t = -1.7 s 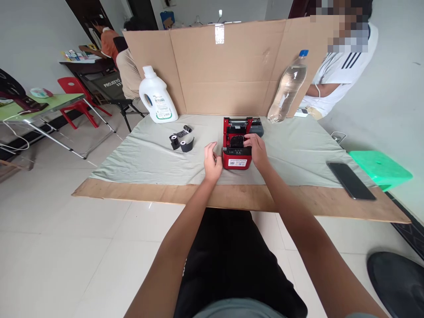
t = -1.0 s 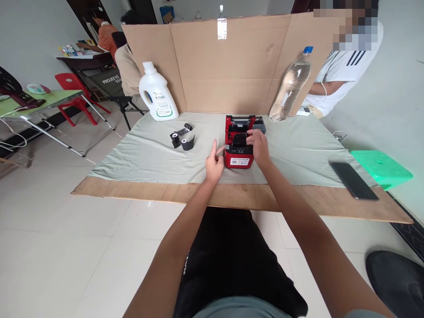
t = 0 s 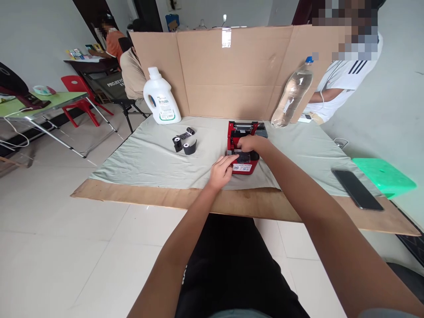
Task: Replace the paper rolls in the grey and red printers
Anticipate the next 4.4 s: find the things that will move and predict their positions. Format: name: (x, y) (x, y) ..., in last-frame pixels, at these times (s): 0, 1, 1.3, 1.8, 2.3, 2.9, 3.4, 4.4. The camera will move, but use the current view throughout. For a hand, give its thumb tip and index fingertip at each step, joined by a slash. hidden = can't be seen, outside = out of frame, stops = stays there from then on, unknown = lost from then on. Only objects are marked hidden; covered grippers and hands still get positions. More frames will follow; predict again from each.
black paper roll: (241, 147) (228, 160) (230, 162) (230, 163) (230, 163) (227, 161) (165, 145) hidden
left hand: (228, 166)/(240, 157) (229, 160)/(226, 151) (227, 159)/(226, 154) (228, 160)/(226, 157) (228, 160)/(227, 155) (226, 162)/(221, 154) (170, 147)/(164, 141) (196, 147)/(193, 142)
right hand: (240, 153)/(241, 149) (235, 158)/(236, 153) (232, 163)/(234, 154) (231, 166)/(233, 159) (232, 166)/(233, 160) (232, 166)/(234, 157) (226, 170)/(227, 162) (231, 168)/(230, 161)

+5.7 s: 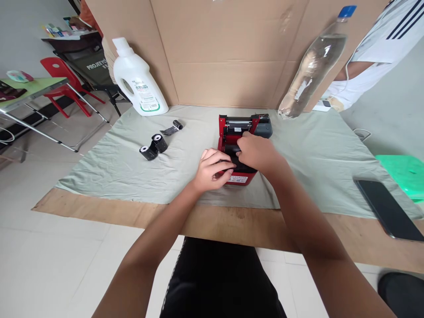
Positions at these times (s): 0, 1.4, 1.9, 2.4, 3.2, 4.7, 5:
red printer: (238, 161) (238, 161) (238, 161) (242, 159) (241, 164) (222, 128) (222, 128)
left hand: (232, 169)/(235, 169) (229, 161)/(235, 164) (230, 166)/(238, 167) (230, 170)/(239, 169) (227, 156)/(228, 150) (208, 122)/(214, 117) unknown
right hand: (242, 152)/(241, 153) (246, 149)/(243, 153) (242, 152)/(238, 156) (250, 115)/(246, 117) (242, 131)/(259, 151) (232, 136)/(239, 121) (251, 133)/(272, 120)

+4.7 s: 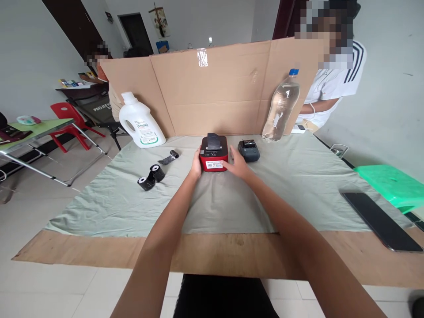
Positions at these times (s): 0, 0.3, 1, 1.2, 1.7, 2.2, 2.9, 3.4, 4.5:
grey printer: (248, 151) (246, 149) (233, 208) (233, 204) (234, 206) (234, 203) (237, 198) (236, 200) (232, 205)
right hand: (224, 161)/(229, 147) (241, 157)/(257, 144) (226, 204)/(249, 184) (225, 204)/(250, 185) (226, 205)/(250, 186) (225, 205)/(247, 187) (230, 204)/(243, 193) (228, 209)/(249, 190) (240, 193)/(238, 188)

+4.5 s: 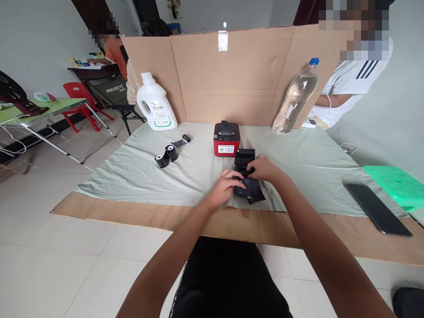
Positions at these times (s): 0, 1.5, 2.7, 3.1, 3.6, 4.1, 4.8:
black paper roll: (246, 174) (228, 168) (232, 176) (230, 176) (224, 176) (211, 173) (141, 162)
left hand: (232, 184)/(245, 189) (228, 169)/(224, 162) (240, 190)/(234, 166) (238, 185)/(230, 165) (232, 179)/(229, 167) (218, 174)/(210, 169) (147, 162)/(139, 165)
right hand: (249, 176)/(247, 171) (230, 169)/(227, 161) (236, 177)/(226, 159) (234, 175)/(228, 161) (228, 178)/(224, 163) (222, 183)/(218, 168) (206, 202)/(198, 191)

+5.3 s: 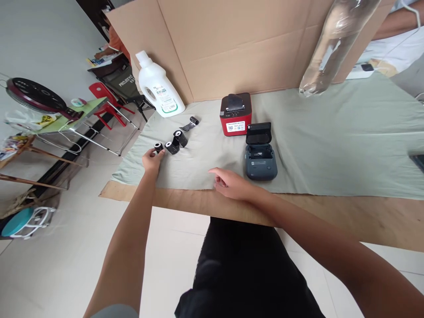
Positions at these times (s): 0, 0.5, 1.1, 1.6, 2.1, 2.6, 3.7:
black paper roll: (172, 148) (172, 148) (169, 150) (259, 148) (258, 149) (260, 151) hidden
left hand: (164, 152)/(159, 152) (161, 156)/(153, 154) (172, 153)/(171, 146) (254, 156)/(249, 156) (254, 153)/(256, 154) (254, 159)/(256, 160) (247, 153)/(256, 153)
right hand: (215, 185)/(207, 176) (216, 185)/(208, 177) (217, 184)/(209, 174) (265, 130)/(262, 133) (262, 148)/(257, 144) (266, 140)/(265, 138) (267, 151)/(261, 144)

